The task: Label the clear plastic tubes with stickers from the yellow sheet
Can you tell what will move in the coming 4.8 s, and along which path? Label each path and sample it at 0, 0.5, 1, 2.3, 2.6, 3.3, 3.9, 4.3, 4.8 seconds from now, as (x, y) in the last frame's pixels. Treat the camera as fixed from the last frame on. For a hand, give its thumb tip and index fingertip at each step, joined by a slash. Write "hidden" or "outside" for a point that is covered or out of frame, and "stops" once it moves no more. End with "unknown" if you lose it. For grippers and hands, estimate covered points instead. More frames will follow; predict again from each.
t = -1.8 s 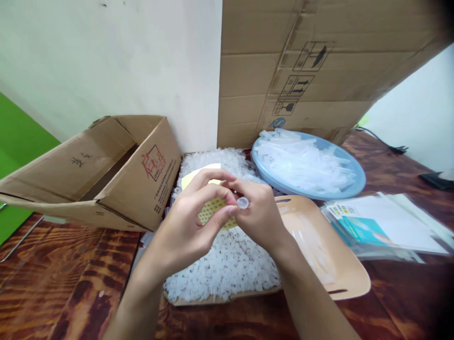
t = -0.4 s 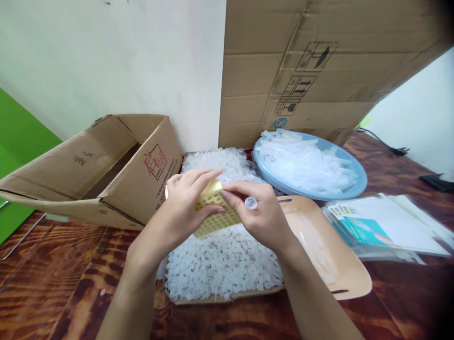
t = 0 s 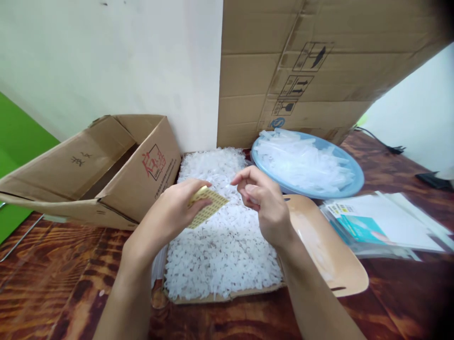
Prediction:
yellow sticker sheet: (206, 207) (210, 213) (208, 225) (210, 250) stops
clear plastic tube: (248, 193) (291, 180) hidden hidden hidden hidden hidden hidden hidden
clear plastic tube: hidden hidden hidden (278, 171) (234, 188) (224, 190) (220, 192) (223, 191) (226, 192)
left hand: (211, 198)/(212, 188) (214, 199)/(214, 185) (219, 208)/(220, 192) (232, 192)/(234, 192) (208, 173)/(204, 173) (216, 177)/(222, 179) (212, 177)/(217, 180) (214, 177)/(221, 179) (218, 180)/(224, 183)
right hand: (246, 185)/(234, 185) (291, 167)/(288, 163) (292, 191)/(292, 197) (268, 172)/(271, 181) (228, 188)/(234, 199) (212, 192)/(211, 200) (207, 196)/(216, 211) (212, 194)/(212, 203) (209, 194)/(222, 206)

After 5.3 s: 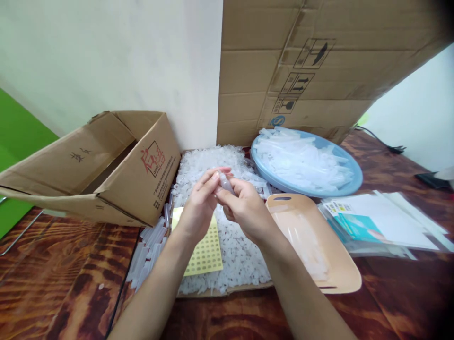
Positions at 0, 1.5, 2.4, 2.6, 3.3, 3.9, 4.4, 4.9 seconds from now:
yellow sticker sheet: (201, 248) (201, 248) (201, 248) (201, 248) (201, 248) (201, 248) (200, 231) (213, 212)
clear plastic tube: (226, 184) (239, 182) (221, 183) (216, 190) (218, 192) (229, 182) (260, 170) (238, 188)
left hand: (218, 174)/(226, 171) (208, 199)/(212, 203) (214, 184)/(211, 171) (210, 182)/(207, 201) (222, 193)/(218, 198) (220, 205)/(214, 197) (205, 216)/(209, 207) (217, 197)/(215, 164)
right hand: (211, 183)/(218, 196) (235, 173)/(226, 169) (227, 174)/(230, 188) (219, 184)/(224, 195) (223, 186)/(233, 196) (232, 172)/(242, 186) (245, 166)/(252, 182) (219, 188)/(219, 197)

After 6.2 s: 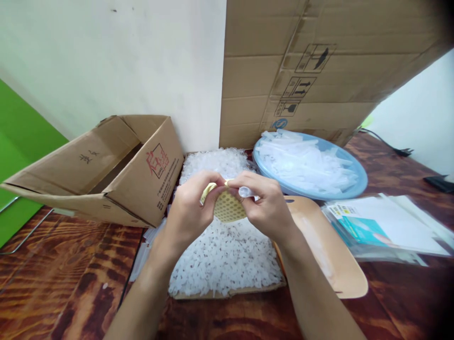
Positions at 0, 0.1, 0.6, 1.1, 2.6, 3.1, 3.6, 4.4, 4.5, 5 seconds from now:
yellow sticker sheet: (227, 205) (227, 206) (228, 207) (224, 208) (213, 207) (207, 225) (208, 228) (211, 246) (208, 251) (205, 251)
clear plastic tube: (245, 192) (246, 192) (246, 192) (242, 190) (240, 193) (276, 189) (273, 188) hidden hidden hidden
left hand: (222, 185)/(227, 188) (221, 185)/(226, 188) (219, 187)/(225, 190) (224, 187)/(226, 192) (220, 206)/(214, 209) (223, 213)/(217, 209) (226, 215)/(216, 214) (231, 230)/(220, 229) (230, 236)/(219, 233) (233, 223)/(232, 211)
right hand: (236, 190)/(222, 192) (236, 190)/(223, 192) (234, 189)/(225, 194) (226, 189)/(222, 194) (224, 193)/(218, 200) (275, 184)/(270, 207) (274, 179)/(269, 203) (301, 181)/(295, 186) (292, 185)/(296, 199) (266, 166)/(270, 161)

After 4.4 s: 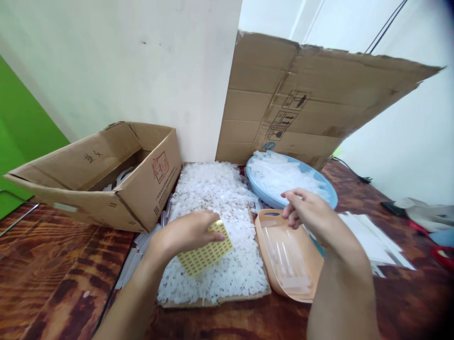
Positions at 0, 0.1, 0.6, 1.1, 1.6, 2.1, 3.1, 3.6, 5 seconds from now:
clear plastic tube: hidden hidden hidden (248, 221) (238, 255) (229, 254) (230, 257) (226, 266) (226, 257)
left hand: (225, 236)/(214, 235) (223, 242)/(213, 239) (226, 231)/(225, 220) (234, 229)/(234, 219) (223, 232)/(227, 224) (210, 243)/(214, 245) (163, 236)/(165, 234) (147, 278)/(154, 263) (208, 262)/(222, 248)
right hand: (286, 195)/(281, 200) (278, 199)/(281, 211) (257, 181)/(260, 177) (241, 222)/(248, 217) (231, 255)/(230, 249) (230, 257)/(225, 252) (233, 263)/(229, 257) (226, 270)/(223, 265) (233, 263)/(224, 258)

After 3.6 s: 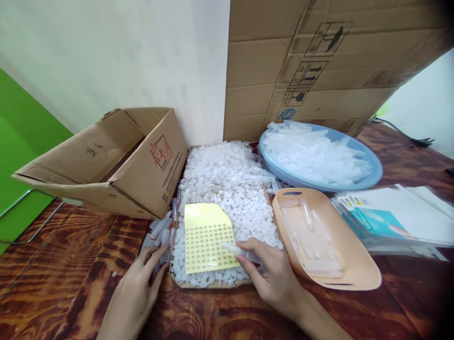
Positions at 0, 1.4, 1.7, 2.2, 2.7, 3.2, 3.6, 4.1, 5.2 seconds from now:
clear plastic tube: (240, 251) (239, 242) (234, 250) (238, 258) (234, 257) (242, 258) (236, 259) (235, 262) (264, 250)
left hand: (163, 262)/(169, 248) (221, 247)/(234, 233) (221, 250)/(229, 233) (227, 265)/(231, 257) (221, 262)/(227, 253) (222, 266)/(236, 261) (225, 265)/(230, 255) (227, 267)/(228, 266) (218, 241)/(218, 223)
right hand: (241, 255)/(237, 250) (247, 248)/(236, 244) (248, 254)/(238, 251) (246, 248)/(243, 266) (247, 256)/(239, 257) (248, 248)/(241, 270) (248, 258)/(239, 254) (250, 261)/(241, 258) (267, 227)/(257, 240)

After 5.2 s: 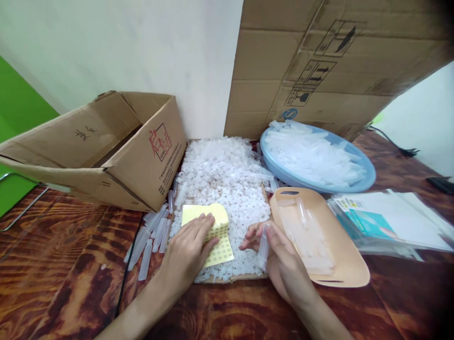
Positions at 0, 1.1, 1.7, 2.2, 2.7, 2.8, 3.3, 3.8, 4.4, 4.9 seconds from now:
yellow sticker sheet: (213, 231) (220, 232) (229, 236) (228, 236) (216, 234) (217, 235) (218, 235) (215, 235) (212, 234) (211, 233)
clear plastic tube: (263, 247) (255, 262) (252, 269) (251, 269) (251, 265) (252, 266) (251, 267) (251, 267) (250, 259) (249, 264)
left hand: (216, 236)/(216, 218) (223, 250)/(232, 247) (220, 251)/(225, 255) (218, 252)/(225, 258) (242, 262)/(247, 269) (244, 262)/(246, 269) (248, 262)/(248, 270) (244, 261)/(248, 257) (236, 255)/(242, 243) (241, 259)/(246, 247)
right hand: (268, 225)/(257, 237) (235, 252)/(230, 261) (235, 257)/(230, 268) (234, 257)/(230, 266) (239, 255)/(239, 269) (240, 255)/(239, 270) (239, 255)/(235, 266) (242, 255)/(231, 261) (237, 250)/(238, 259) (241, 255)/(243, 268)

